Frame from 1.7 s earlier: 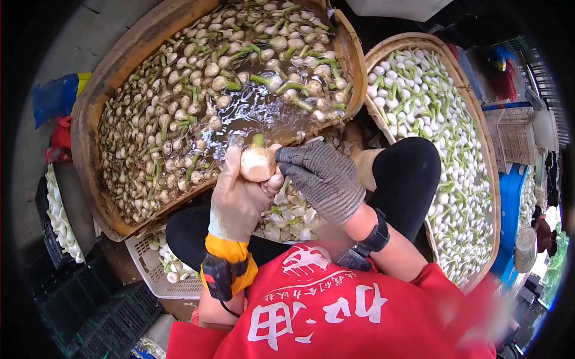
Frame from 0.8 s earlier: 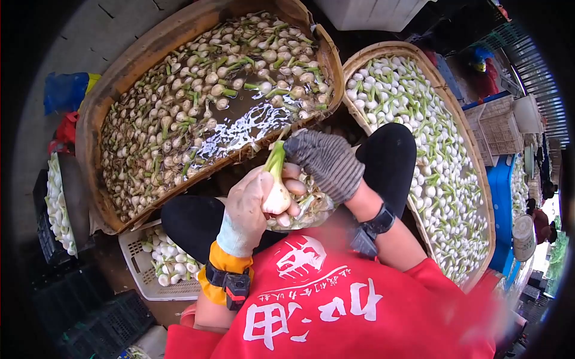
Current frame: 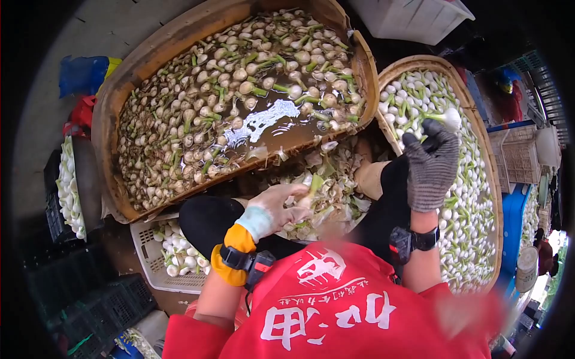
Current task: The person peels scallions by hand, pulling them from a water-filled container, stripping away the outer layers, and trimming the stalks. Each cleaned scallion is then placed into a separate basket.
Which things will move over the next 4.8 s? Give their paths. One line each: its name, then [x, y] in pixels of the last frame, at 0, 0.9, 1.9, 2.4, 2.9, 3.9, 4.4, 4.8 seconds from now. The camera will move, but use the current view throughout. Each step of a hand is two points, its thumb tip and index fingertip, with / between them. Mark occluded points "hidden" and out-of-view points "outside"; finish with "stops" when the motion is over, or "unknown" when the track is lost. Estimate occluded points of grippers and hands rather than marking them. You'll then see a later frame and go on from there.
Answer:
white scallion bulb with green stalk: hidden [252, 123] [303, 210] [306, 220] [307, 207] [372, 168] hidden hidden
left hand: [299, 196]/[298, 184] [245, 113]/[255, 111] [291, 207]/[313, 177] [293, 201]/[316, 204] [280, 178]/[289, 171] [298, 219]/[297, 207] [220, 126]/[223, 133] [257, 117]/[272, 129]
right hand: [402, 138]/[418, 129] [311, 173]/[311, 164] [358, 128]/[358, 126] [312, 191]/[319, 183] [322, 209]/[330, 193] [388, 164]/[389, 151] [336, 180]/[338, 168] [323, 163]/[322, 157]

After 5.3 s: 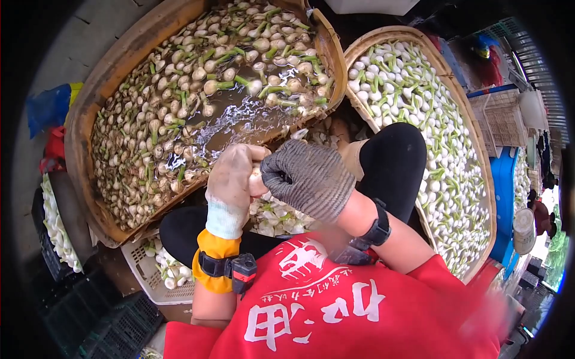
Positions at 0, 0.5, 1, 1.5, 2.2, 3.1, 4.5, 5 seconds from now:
small white scallion with green stalk: [257, 176] [257, 200] [271, 217] [284, 202] [316, 181] hidden hidden hidden
white scallion bulb with green stalk: hidden hidden hidden hidden hidden hidden [254, 167] [256, 210]
left hand: [243, 147]/[260, 151] [227, 185]/[265, 186] [262, 209]/[285, 211] [279, 213]/[287, 203] [249, 184]/[241, 161] [175, 309]/[173, 308] [237, 169]/[265, 167] [268, 213]/[280, 196]
right hand: [273, 181]/[268, 169] [271, 165]/[276, 159] [289, 193]/[278, 184] [272, 201]/[291, 191] [327, 177]/[323, 158] [273, 183]/[273, 171] [277, 187]/[277, 180] [309, 148]/[308, 134]

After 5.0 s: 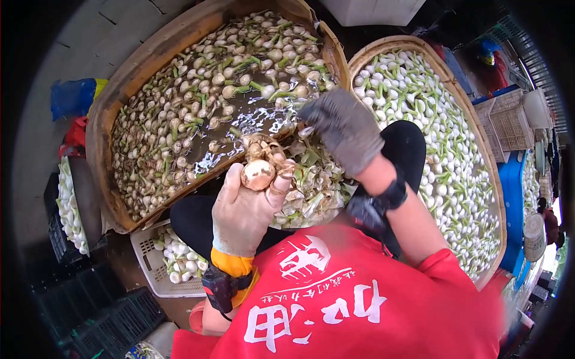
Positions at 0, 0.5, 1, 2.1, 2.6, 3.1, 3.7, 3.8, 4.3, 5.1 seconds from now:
white scallion bulb with green stalk: [258, 173] [271, 169] [271, 183] [402, 81] hidden hidden hidden hidden hidden hidden
white scallion bulb with green stalk: hidden hidden hidden [277, 125] [277, 125] [249, 141] [269, 181] [261, 177] [261, 177] [269, 186]
left hand: [267, 173]/[280, 164] [287, 183]/[265, 161] [260, 171]/[286, 168] [266, 178]/[266, 175] [250, 150]/[255, 139] [220, 131]/[256, 128] [247, 170]/[277, 171] [241, 170]/[275, 163] [281, 198]/[266, 168] [246, 177]/[280, 175]
right hand: [305, 123]/[305, 113] [287, 171]/[291, 163] [330, 94]/[333, 97] [398, 83]/[413, 79] [291, 194]/[302, 192] [275, 149]/[271, 136] [289, 155]/[294, 145] [290, 151]/[294, 139] [274, 184]/[278, 177] [280, 177]/[268, 167]

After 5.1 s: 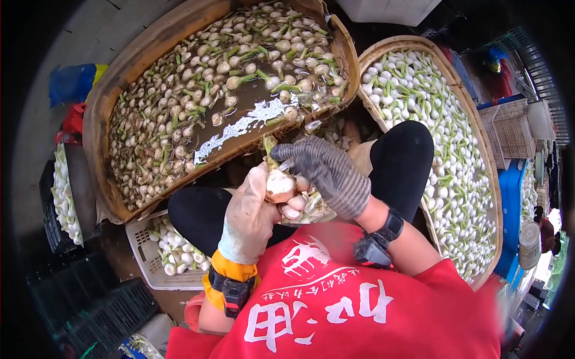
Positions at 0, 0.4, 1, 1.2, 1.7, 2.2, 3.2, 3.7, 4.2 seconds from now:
white scallion bulb with green stalk: [279, 181] [280, 187] [289, 189] [307, 157] [315, 146] [310, 171] hidden hidden hidden
pinkish-white scallion with green stalk: [289, 115] [289, 115] [289, 115] [289, 115] [289, 115] [289, 115] [289, 115] [296, 113] [285, 144]
left hand: [256, 170]/[291, 170] [280, 179]/[297, 168] [280, 167]/[288, 161] [226, 146]/[247, 148] [297, 127]/[304, 161] [288, 172]/[305, 194] [277, 126]/[283, 125] [292, 99]/[294, 109] [271, 123]/[285, 128]
right hand: [292, 173]/[280, 161] [332, 88]/[335, 84] [285, 180]/[301, 167] [326, 148]/[332, 144] [323, 135]/[324, 128] [303, 178]/[307, 149] [351, 119]/[350, 116] [324, 149]/[324, 146] [305, 136]/[308, 135]

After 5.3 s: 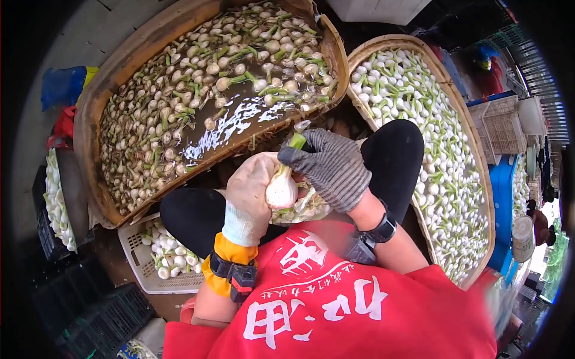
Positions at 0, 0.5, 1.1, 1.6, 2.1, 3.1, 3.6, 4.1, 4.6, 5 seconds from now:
pinkish-white scallion with green stalk: [283, 182] [286, 188] [368, 89] hidden hidden hidden hidden hidden hidden hidden
large scallion bulb with green stalk: hidden hidden hidden hidden [225, 122] [258, 189] [283, 194] [298, 172] [271, 175] [261, 190]
left hand: [268, 159]/[288, 160] [268, 177]/[273, 170] [263, 188]/[265, 179] [221, 127]/[216, 128] [210, 107]/[232, 104] [238, 176]/[268, 162] [270, 179]/[282, 173] [234, 161]/[242, 156] [271, 186]/[272, 165] [260, 197]/[260, 167]
right hand: [283, 155]/[294, 152] [264, 177]/[292, 153] [378, 88]/[383, 83] [297, 166]/[305, 163] [276, 157]/[271, 148] [327, 83]/[332, 85] [268, 173]/[288, 161] [312, 165]/[312, 152] [294, 148]/[294, 151] [276, 184]/[282, 185]

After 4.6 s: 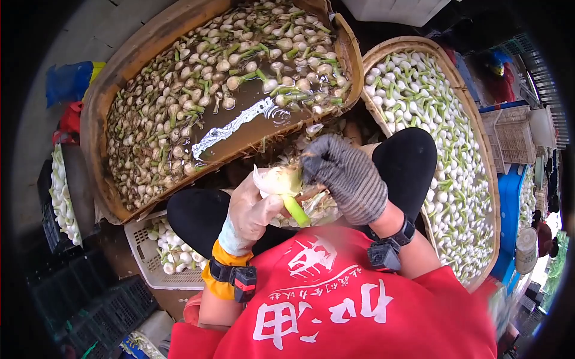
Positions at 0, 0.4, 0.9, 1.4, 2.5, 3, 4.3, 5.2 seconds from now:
large scallion bulb with green stalk: [282, 186] [271, 201] [257, 172] hidden hidden hidden hidden hidden
white scallion with thick green stalk: hidden hidden hidden hidden [279, 135] [282, 183] [303, 202] hidden
left hand: [282, 199]/[283, 174] [270, 210]/[271, 177] [251, 177]/[262, 176] [292, 153]/[290, 154] [259, 137]/[285, 137] [294, 183]/[301, 176] [272, 189]/[277, 180] [288, 116]/[292, 115]
right hand: [307, 162]/[307, 164] [287, 198]/[293, 197] [282, 190]/[284, 165] [342, 131]/[345, 116] [300, 151]/[297, 133] [342, 115]/[340, 114] [293, 190]/[305, 168] [339, 138]/[343, 127]

